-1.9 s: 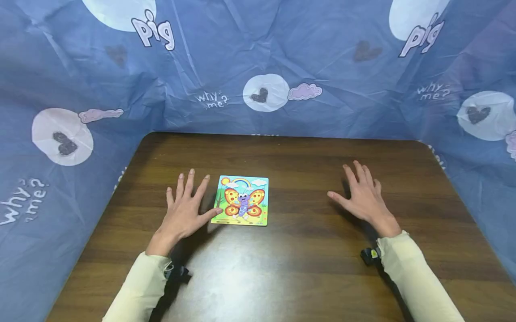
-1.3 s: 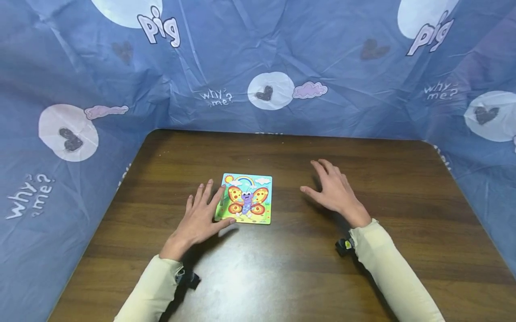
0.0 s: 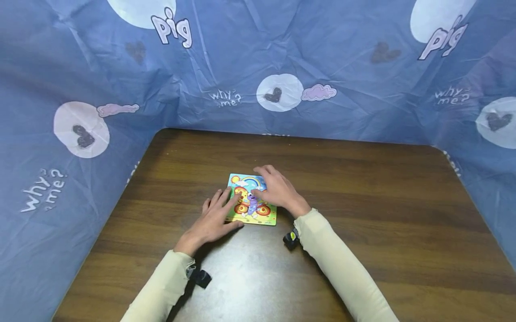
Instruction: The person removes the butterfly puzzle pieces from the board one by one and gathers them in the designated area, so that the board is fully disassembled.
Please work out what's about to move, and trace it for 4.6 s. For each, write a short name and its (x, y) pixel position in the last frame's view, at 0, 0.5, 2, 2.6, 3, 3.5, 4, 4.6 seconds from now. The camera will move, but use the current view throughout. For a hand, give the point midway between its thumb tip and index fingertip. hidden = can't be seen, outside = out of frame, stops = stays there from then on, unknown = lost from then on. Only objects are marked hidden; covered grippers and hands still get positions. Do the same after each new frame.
right hand: (251, 179) (241, 178) (237, 182) (238, 182) (237, 181) (238, 183) (237, 181) (244, 179)

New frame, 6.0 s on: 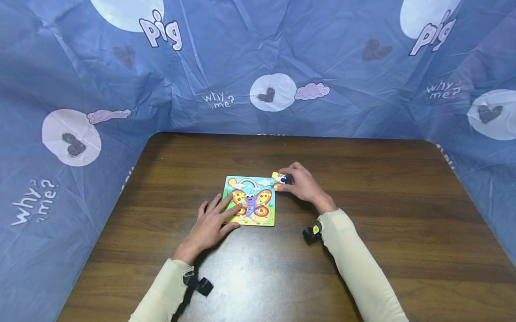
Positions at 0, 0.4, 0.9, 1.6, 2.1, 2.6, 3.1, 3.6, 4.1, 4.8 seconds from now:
puzzle piece with yellow sun: (279, 179) (291, 180) (299, 181) stops
right hand: (274, 179) (286, 179) (294, 180) (296, 181) (297, 181) (298, 181) (295, 176) (278, 172) (262, 175) (245, 180)

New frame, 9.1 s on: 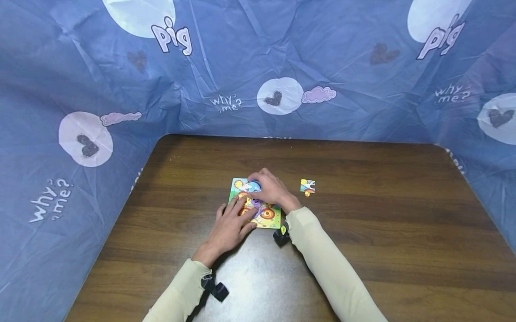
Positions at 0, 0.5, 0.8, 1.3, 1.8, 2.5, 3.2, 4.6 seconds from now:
blue puzzle piece with rainbow: (254, 187) (254, 186) (255, 186) (260, 186) (275, 185) (303, 184) (323, 185) (334, 186)
right hand: (246, 186) (247, 186) (246, 186) (251, 184) (264, 185) (291, 183) (310, 184) (322, 185)

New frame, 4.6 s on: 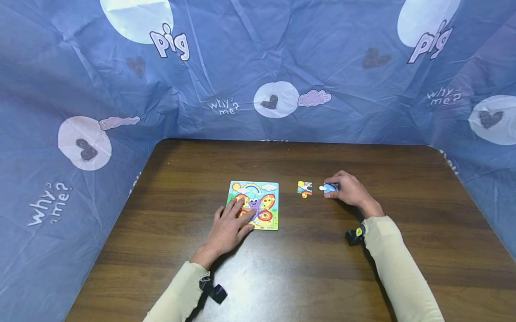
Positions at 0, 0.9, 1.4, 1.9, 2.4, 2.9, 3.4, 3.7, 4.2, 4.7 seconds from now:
right hand: (319, 187) (318, 185) (309, 179) (280, 180) (262, 185) (255, 192) (256, 195) stops

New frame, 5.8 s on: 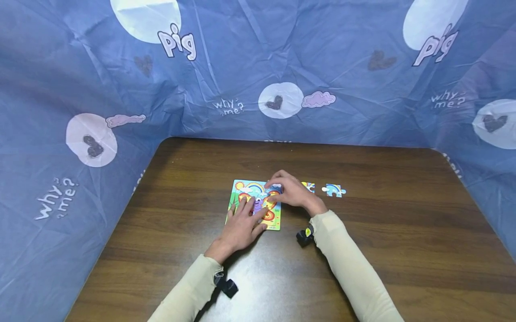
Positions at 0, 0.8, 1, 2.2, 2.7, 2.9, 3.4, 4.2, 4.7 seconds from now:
puzzle piece with cloud and wing tip: (275, 190) (296, 189) (302, 189) (344, 190) (355, 191) (358, 192) stops
right hand: (264, 192) (282, 191) (289, 190) (329, 192) (339, 193) (342, 194) (347, 195) stops

